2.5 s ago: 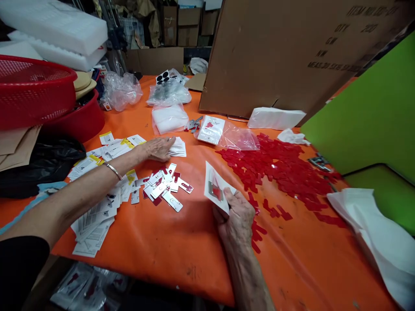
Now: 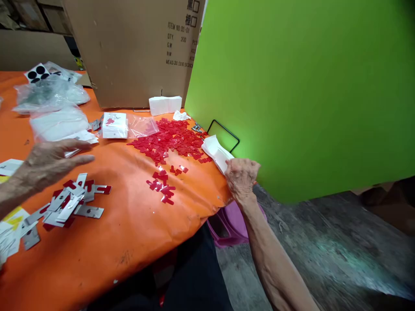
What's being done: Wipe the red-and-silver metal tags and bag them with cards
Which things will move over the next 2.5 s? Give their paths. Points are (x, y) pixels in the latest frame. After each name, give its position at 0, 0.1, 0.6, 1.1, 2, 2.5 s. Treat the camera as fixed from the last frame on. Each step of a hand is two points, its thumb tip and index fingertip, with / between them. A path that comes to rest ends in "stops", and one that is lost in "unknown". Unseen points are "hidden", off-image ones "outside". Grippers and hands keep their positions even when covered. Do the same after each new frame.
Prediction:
empty small white bag: (219, 155) (218, 155) (144, 226) (147, 217) (149, 225) (135, 234)
left hand: (100, 155)/(98, 150) (129, 176)/(130, 170) (135, 218)/(129, 211) (108, 220)/(102, 216) (142, 225)/(142, 248) (124, 234)/(117, 254)
right hand: (229, 162)/(227, 168) (229, 163)/(224, 164) (171, 241)/(175, 224) (160, 221)/(176, 232) (145, 235)/(162, 245) (125, 241)/(147, 245)

